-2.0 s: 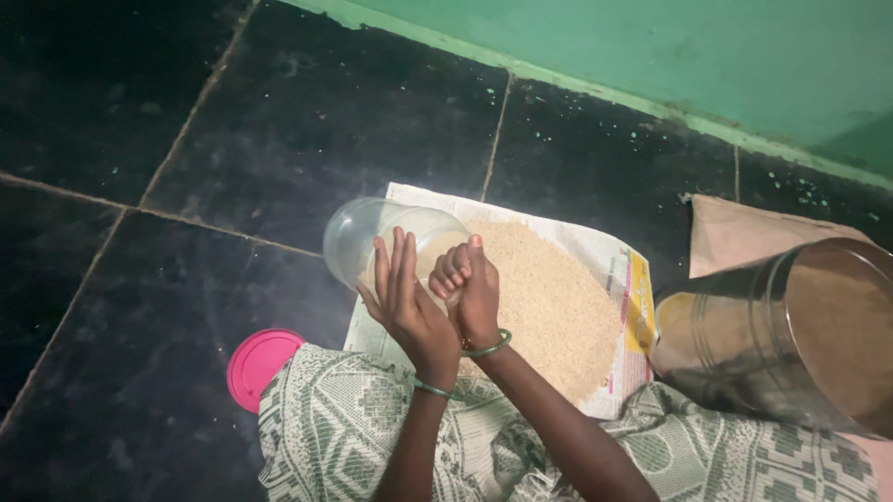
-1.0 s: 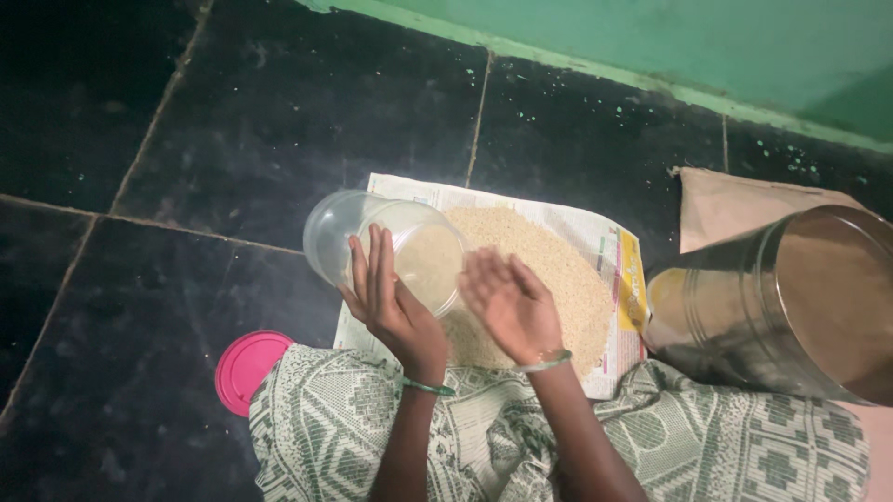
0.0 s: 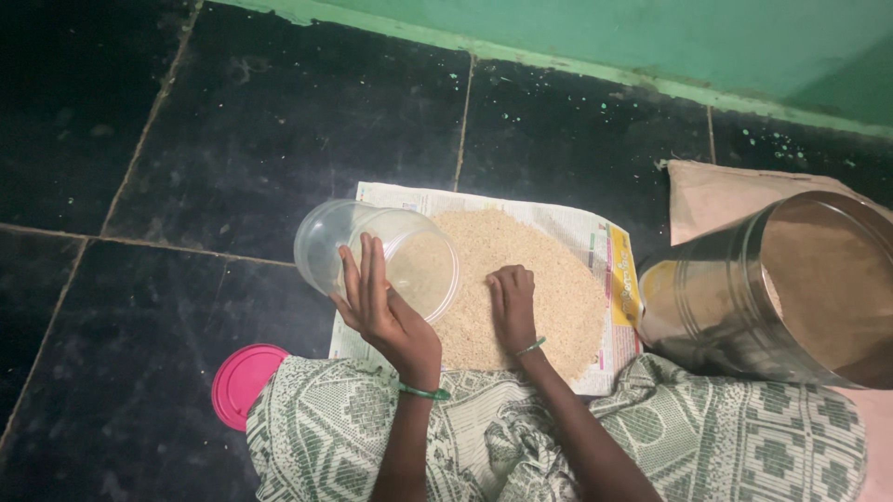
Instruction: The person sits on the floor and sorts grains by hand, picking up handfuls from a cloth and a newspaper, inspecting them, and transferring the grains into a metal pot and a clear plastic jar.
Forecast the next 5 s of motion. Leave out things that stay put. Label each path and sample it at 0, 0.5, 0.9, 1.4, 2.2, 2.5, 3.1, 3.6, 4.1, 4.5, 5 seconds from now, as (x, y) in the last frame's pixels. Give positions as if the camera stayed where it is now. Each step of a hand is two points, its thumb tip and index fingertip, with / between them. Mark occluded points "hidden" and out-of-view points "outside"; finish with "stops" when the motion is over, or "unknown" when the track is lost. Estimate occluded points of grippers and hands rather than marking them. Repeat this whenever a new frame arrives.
right hand: (490, 279)/(491, 281) (508, 264)/(505, 282) (537, 253)/(545, 273) (435, 260)/(423, 265) (475, 272)/(442, 269) (551, 262)/(543, 253) (513, 277)/(507, 279) (548, 268)/(537, 275) (502, 270)/(499, 274) (434, 269)/(416, 267) (450, 257)/(426, 263)

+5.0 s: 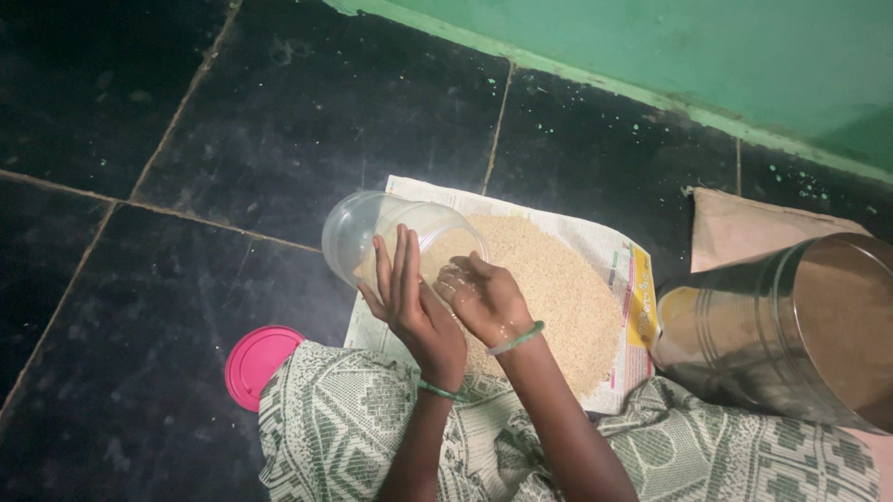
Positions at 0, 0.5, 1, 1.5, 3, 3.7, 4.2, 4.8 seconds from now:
left hand: (418, 278)/(410, 232) (416, 275)/(408, 231) (418, 272)/(409, 228) (415, 274)/(406, 230) (420, 284)/(404, 230) (399, 276)/(386, 228) (399, 283)/(391, 234) (401, 285)/(391, 237)
right hand: (474, 253)/(449, 256) (576, 273)/(567, 269) (526, 280)/(527, 266) (517, 273)/(515, 279) (440, 245)/(420, 256) (546, 270)/(528, 258) (559, 290)/(576, 275) (526, 280)/(520, 288)

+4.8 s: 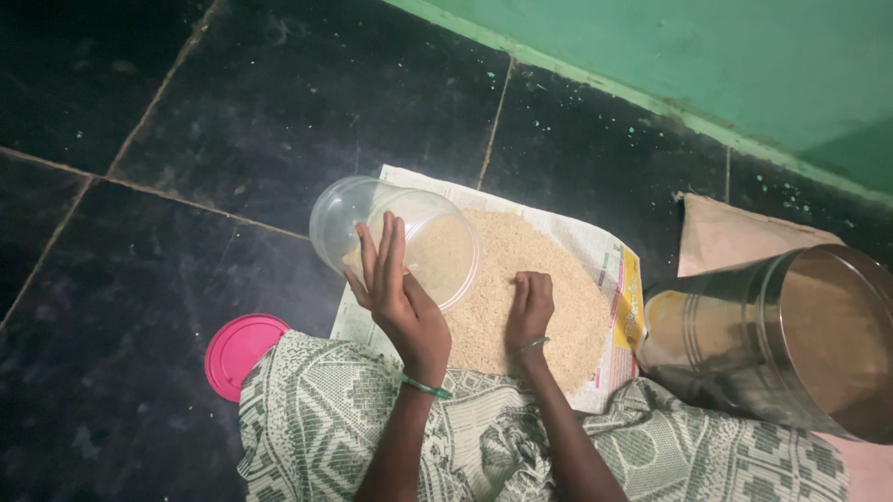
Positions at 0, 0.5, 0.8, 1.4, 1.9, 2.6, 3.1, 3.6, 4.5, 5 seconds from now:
right hand: (523, 274)/(516, 283) (560, 269)/(541, 287) (546, 274)/(554, 291) (484, 226)/(478, 257) (456, 234)/(431, 248) (565, 275)/(553, 291) (520, 286)/(539, 271) (528, 278)/(522, 289) (536, 265)/(543, 287) (448, 245)/(446, 260)

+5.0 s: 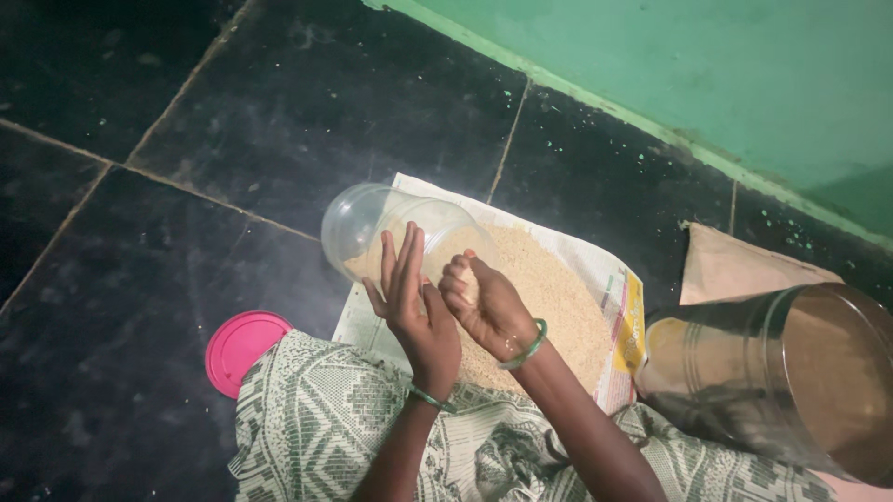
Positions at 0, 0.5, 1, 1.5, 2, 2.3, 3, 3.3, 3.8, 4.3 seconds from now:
right hand: (464, 249)/(461, 264) (464, 239)/(436, 250) (561, 283)/(541, 263) (538, 302)/(559, 296) (515, 283)/(521, 280) (520, 274)/(522, 287) (518, 255)/(532, 278) (471, 255)/(481, 275) (456, 248)/(432, 251) (458, 254)/(432, 248)

